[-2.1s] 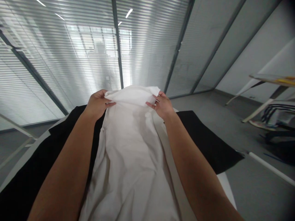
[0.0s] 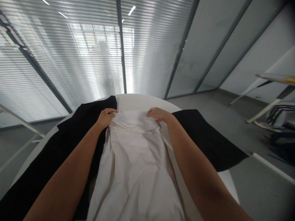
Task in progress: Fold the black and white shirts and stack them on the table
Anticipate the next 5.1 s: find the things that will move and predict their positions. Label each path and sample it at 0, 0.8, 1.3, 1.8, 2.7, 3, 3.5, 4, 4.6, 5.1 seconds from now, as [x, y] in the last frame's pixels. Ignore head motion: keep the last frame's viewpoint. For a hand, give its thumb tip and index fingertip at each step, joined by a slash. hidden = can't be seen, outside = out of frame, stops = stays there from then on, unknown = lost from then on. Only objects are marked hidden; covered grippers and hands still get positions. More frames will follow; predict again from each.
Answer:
white shirt: [135, 160] [135, 161] [134, 160] [134, 161] [134, 160] [134, 162] [134, 170] [132, 173] stops
left hand: [114, 116]/[118, 113] [117, 117]/[114, 109] [115, 113]/[112, 116] [117, 117]/[114, 116] [122, 127]/[115, 131] [121, 135]/[116, 136] [114, 166]/[112, 164] [103, 176]/[109, 172] outside/[88, 209] outside/[105, 201]
right hand: [147, 115]/[147, 114] [151, 118]/[150, 114] [147, 112]/[151, 109] [147, 114]/[151, 114] [138, 115]/[137, 114] [132, 146]/[131, 141] [135, 155]/[132, 149] [141, 150]/[139, 149] [142, 147]/[139, 147] [143, 141]/[141, 142]

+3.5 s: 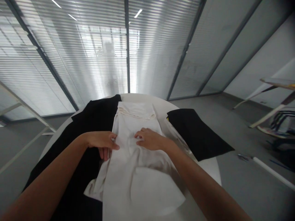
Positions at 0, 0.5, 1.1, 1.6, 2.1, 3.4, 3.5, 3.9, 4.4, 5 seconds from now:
white shirt: [136, 153] [134, 155] [135, 156] [135, 155] [134, 156] [135, 147] [135, 147] [134, 147] [133, 150] [134, 150]
left hand: [121, 148]/[118, 148] [113, 153]/[117, 153] [102, 186]/[102, 175] [105, 182]/[114, 171] [113, 127]/[108, 134] [122, 110]/[123, 104] [121, 109]/[122, 103] [117, 105]/[114, 103] [117, 104]/[116, 103] [116, 110]/[115, 109]
right hand: [137, 143]/[135, 138] [143, 139]/[140, 139] [143, 137]/[141, 138] [145, 132]/[143, 134] [149, 118]/[148, 120] unknown

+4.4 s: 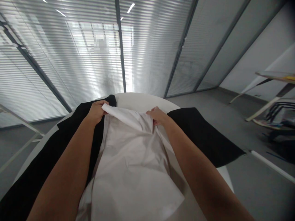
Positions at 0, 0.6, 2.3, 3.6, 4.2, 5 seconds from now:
white shirt: [130, 160] [131, 160] [132, 161] [133, 146] [133, 136] [133, 139]
left hand: [109, 107]/[108, 106] [108, 114]/[107, 113] [112, 119]/[109, 120] [119, 117]/[116, 117] [120, 115]/[115, 115] [119, 173]/[117, 174]
right hand: [145, 113]/[150, 109] [149, 114]/[148, 111] [147, 119]/[150, 118] unknown

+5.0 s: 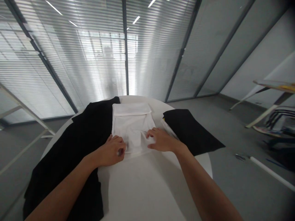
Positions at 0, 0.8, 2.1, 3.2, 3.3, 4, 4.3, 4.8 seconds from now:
white shirt: [134, 130] [133, 126] [133, 135] [132, 136] [132, 136] [132, 133] [131, 137] [133, 141]
left hand: [123, 154]/[121, 155] [114, 145]/[111, 146] [112, 154]/[111, 158] [114, 143]/[113, 142] [114, 146]/[113, 145] [113, 132]/[113, 139] [110, 142]/[108, 149] [110, 158]/[94, 168]
right hand: [150, 147]/[148, 138] [158, 136]/[154, 128] [159, 151]/[161, 154] [158, 164]/[162, 162] [154, 155]/[159, 157] [158, 163]/[153, 148] [156, 156]/[162, 156] [158, 152]/[157, 151]

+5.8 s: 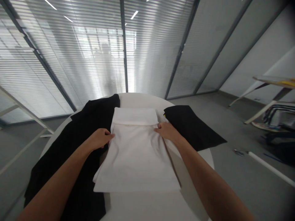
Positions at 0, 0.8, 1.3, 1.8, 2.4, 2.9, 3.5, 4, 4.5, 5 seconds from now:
white shirt: [136, 151] [136, 165] [137, 164] [136, 165] [136, 155] [135, 142] [137, 144] stops
left hand: [117, 136]/[111, 139] [114, 121]/[111, 130] [118, 125]/[114, 128] [116, 126]/[113, 125] [115, 122]/[114, 120] [111, 122]/[111, 120] [128, 133]/[131, 124] [128, 141]/[130, 126] [123, 138]/[131, 127] [121, 137]/[131, 127]
right hand: [155, 129]/[158, 131] [159, 121]/[159, 123] [155, 122]/[159, 124] [155, 121]/[156, 122] [156, 117]/[158, 116] [161, 120]/[162, 113] [140, 138]/[139, 125] [152, 142]/[140, 129] [156, 135]/[139, 129] [156, 134]/[139, 129]

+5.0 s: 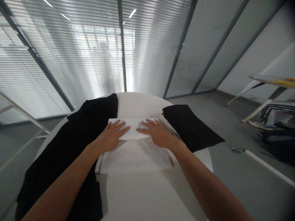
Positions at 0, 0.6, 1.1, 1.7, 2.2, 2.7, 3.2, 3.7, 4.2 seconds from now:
white shirt: [135, 145] [135, 145] [134, 145] [135, 145] [134, 144] [132, 129] [134, 146] [135, 146] [136, 144]
left hand: [120, 138]/[129, 127] [119, 138]/[129, 128] [117, 141]/[127, 128] [116, 125]/[113, 119] [114, 125]/[114, 117] [108, 121]/[106, 115] [109, 129]/[103, 139] [112, 137]/[109, 138] [115, 144]/[113, 126]
right hand: [155, 134]/[137, 129] [156, 137]/[138, 129] [156, 139]/[138, 129] [149, 126]/[155, 117] [157, 125]/[154, 117] [162, 118]/[161, 115] [157, 124]/[157, 127] [157, 126]/[156, 127] [156, 126]/[156, 125]

